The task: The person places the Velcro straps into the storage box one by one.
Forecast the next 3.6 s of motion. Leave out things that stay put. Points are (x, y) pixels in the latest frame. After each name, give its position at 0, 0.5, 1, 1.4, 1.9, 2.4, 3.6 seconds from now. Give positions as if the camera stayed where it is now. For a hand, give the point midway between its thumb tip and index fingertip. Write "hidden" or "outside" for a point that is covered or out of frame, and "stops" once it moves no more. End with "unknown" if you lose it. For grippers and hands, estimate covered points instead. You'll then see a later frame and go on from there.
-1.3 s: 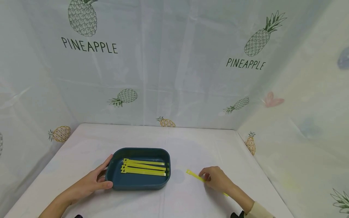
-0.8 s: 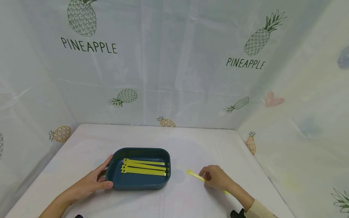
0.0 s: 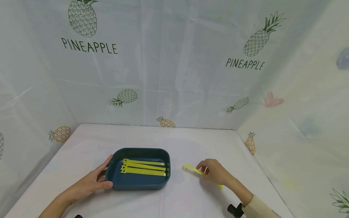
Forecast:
yellow Velcro strap: (203, 174) (191, 161) (171, 151) (159, 148) (150, 151) (147, 156) (144, 164)
right hand: (202, 175) (190, 161) (169, 151) (156, 149) (147, 152) (143, 158) (139, 166)

